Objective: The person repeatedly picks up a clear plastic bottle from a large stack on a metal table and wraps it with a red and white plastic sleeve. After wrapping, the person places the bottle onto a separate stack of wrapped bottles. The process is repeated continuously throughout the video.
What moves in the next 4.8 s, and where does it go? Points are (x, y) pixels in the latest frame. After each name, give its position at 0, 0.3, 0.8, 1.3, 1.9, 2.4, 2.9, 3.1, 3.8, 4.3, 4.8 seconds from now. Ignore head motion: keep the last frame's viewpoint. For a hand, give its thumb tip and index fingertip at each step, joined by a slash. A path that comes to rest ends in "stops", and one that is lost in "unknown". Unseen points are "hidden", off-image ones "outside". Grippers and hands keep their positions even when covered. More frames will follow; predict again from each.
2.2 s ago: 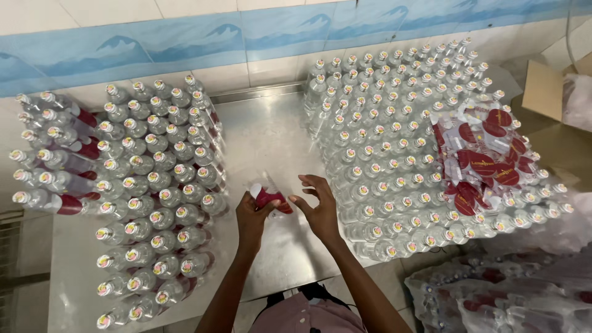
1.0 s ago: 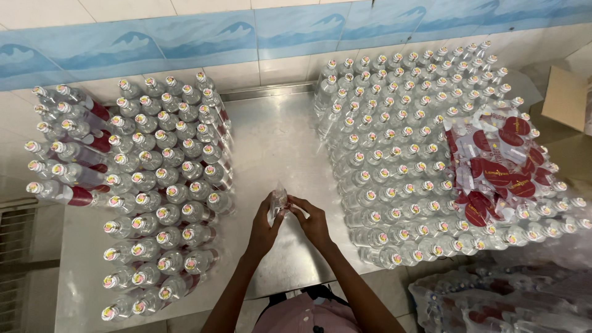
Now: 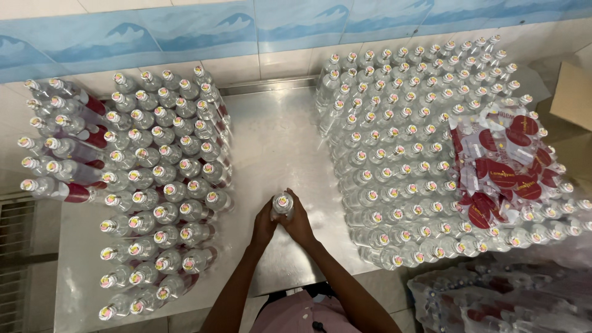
clear plastic bottle: (283, 206) (284, 206) (283, 207) (284, 206) (269, 213) (219, 224) stops
clear plastic bottle: (364, 218) (364, 218) (364, 218) (364, 218) (364, 218) (364, 218) (364, 218) (364, 218) (367, 218) (308, 212) (285, 213)
red and white plastic sleeve: (283, 210) (283, 211) (283, 211) (284, 211) (273, 215) (225, 225) stops
red and white plastic sleeve: hidden hidden hidden hidden hidden hidden (493, 145) (490, 142) (484, 146) (434, 155) (335, 183)
left hand: (286, 214)/(276, 194) (283, 215)/(276, 195) (290, 210)/(279, 191) (291, 208)/(280, 193) (273, 216)/(261, 204) (222, 226)/(207, 216) (225, 221)/(212, 206) (303, 221)/(300, 204) (383, 225)/(378, 211) (317, 213)/(308, 202) (293, 216)/(286, 202)
right hand: (272, 217)/(288, 187) (274, 214)/(286, 190) (273, 215)/(284, 192) (274, 216)/(286, 192) (273, 233)/(285, 201) (399, 218)/(406, 205) (473, 159)/(482, 142) (469, 153)/(472, 140) (481, 147)/(480, 141) (442, 170)/(459, 159) (352, 194)/(359, 183)

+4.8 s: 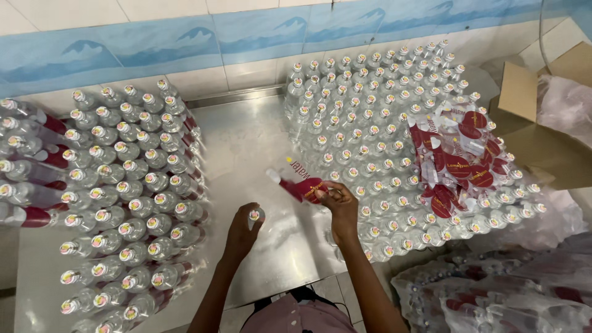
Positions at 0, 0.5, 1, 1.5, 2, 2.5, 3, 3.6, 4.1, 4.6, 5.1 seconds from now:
clear plastic bottle: (256, 217) (250, 223) (250, 223) (250, 223) (250, 223) (249, 217) (254, 217) (253, 219) (257, 219) (257, 219) (247, 226)
red and white plastic sleeve: (300, 183) (261, 209) (246, 192) (257, 195) (253, 198) (255, 217) (258, 216) (258, 222) (260, 224) (261, 224) (255, 228)
left hand: (264, 220)/(257, 206) (258, 212)/(246, 200) (253, 199)/(238, 195) (245, 208)/(240, 195) (235, 210)/(232, 205) (241, 220)/(243, 215) (242, 225)/(241, 212) (250, 219)/(245, 201) (259, 222)/(253, 205) (258, 221)/(252, 206) (252, 226)/(242, 219)
right hand: (316, 192)/(323, 181) (277, 220)/(286, 207) (250, 209)/(249, 191) (261, 203)/(257, 191) (261, 207)/(253, 195) (257, 224)/(250, 206) (257, 228)/(261, 206) (247, 228)/(257, 204) (248, 229)/(257, 207) (251, 229)/(258, 208) (251, 240)/(261, 212)

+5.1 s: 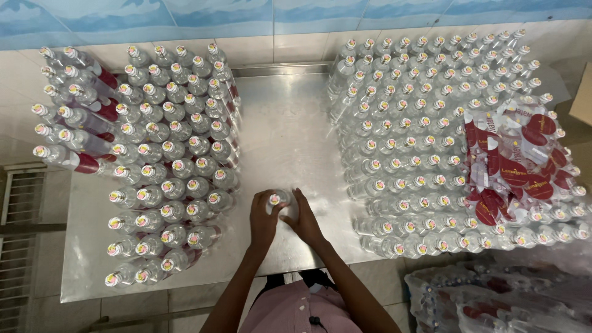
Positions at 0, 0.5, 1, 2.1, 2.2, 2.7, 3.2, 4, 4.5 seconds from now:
clear plastic bottle: (279, 202) (220, 226) hidden (220, 224) stops
clear plastic bottle: (372, 227) (372, 227) (372, 227) (326, 207) (319, 202) (310, 215) stops
red and white plastic sleeve: (283, 204) (224, 227) hidden (226, 224) stops
red and white plastic sleeve: hidden hidden (499, 169) (439, 166) (397, 171) (338, 186) (295, 210) (300, 176) (302, 177)
left hand: (285, 202)/(275, 193) (222, 229)/(211, 216) unknown
right hand: (282, 216)/(294, 190) (409, 214)/(412, 198) (495, 185)/(504, 163) (457, 185)/(465, 180) (421, 186)/(427, 177) (350, 207)/(352, 198) (312, 228)/(320, 211) (308, 185)/(310, 173) (313, 185)/(313, 174)

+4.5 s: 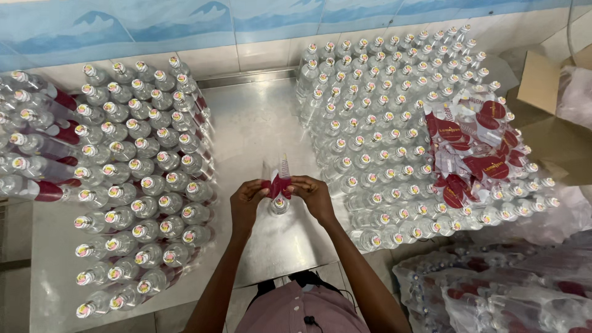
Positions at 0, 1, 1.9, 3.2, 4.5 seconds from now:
red and white plastic sleeve: (277, 180) (280, 205) (278, 212) (279, 215) hidden
left hand: (268, 188)/(263, 179) (271, 213)/(272, 199) (268, 221)/(266, 203) (284, 210)/(276, 199) (245, 238)/(234, 223)
right hand: (288, 187)/(287, 176) (283, 217)/(287, 193) (275, 218)/(286, 195) (272, 217)/(279, 198) (444, 156)/(453, 143)

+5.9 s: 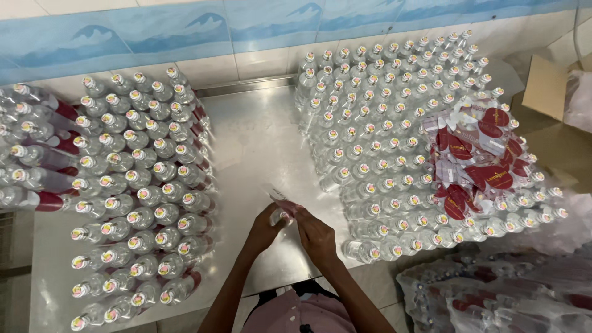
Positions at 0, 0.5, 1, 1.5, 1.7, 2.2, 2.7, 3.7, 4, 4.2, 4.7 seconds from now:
clear plastic bottle: (280, 217) (276, 220) (276, 220) (276, 220) (276, 220) (276, 215) (281, 216) (282, 218) (282, 217) (281, 216) (240, 252)
red and white plastic sleeve: (284, 203) (266, 197) (272, 191) (280, 191) (281, 193) (277, 212) (282, 217) (283, 221) (283, 220) (282, 221) (249, 249)
left hand: (287, 220)/(287, 202) (263, 201)/(257, 195) (280, 196)/(268, 199) (270, 205)/(267, 202) (267, 205)/(261, 203) (270, 221)/(271, 212) (271, 227)/(268, 210) (287, 220)/(281, 203) (287, 220)/(279, 203) (292, 221)/(278, 204) (241, 259)/(230, 248)
right hand: (299, 218)/(294, 211) (274, 238)/(278, 216) (280, 203)/(284, 188) (288, 198)/(290, 185) (289, 199)/(292, 186) (284, 222)/(285, 202) (281, 226)/(290, 206) (273, 228)/(283, 205) (273, 228)/(283, 206) (275, 225)/(282, 206) (263, 253)/(265, 226)

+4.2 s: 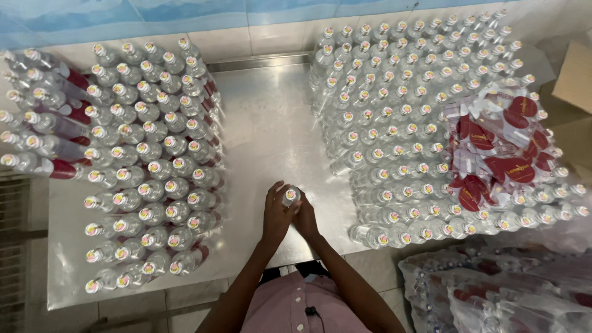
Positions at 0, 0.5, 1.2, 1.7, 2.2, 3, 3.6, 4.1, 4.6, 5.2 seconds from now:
clear plastic bottle: (291, 198) (249, 231) (207, 245) stops
clear plastic bottle: (345, 161) (345, 161) (345, 161) (345, 161) (343, 165) (294, 205) (289, 215) stops
red and white plastic sleeve: (291, 203) (258, 228) (215, 241) stops
red and white plastic sleeve: hidden hidden hidden (477, 141) (477, 128) (308, 193) (282, 197) (285, 195) (285, 183) (300, 183)
left hand: (302, 203)/(289, 186) (250, 237)/(240, 226) (209, 249)/(190, 240) (350, 183)/(340, 160) (355, 165)/(347, 155) (293, 206)/(292, 193) (282, 194)/(275, 189) (283, 193)/(279, 185) (297, 193)/(284, 189) (289, 193)/(286, 184)
right hand: (285, 206)/(292, 187) (272, 233)/(275, 207) (399, 188)/(401, 176) (472, 147)/(477, 131) (470, 146)/(472, 143) (317, 212)/(310, 208) (304, 227)/(297, 216) (301, 209)/(306, 195) (295, 203)/(303, 184) (304, 194)/(303, 181)

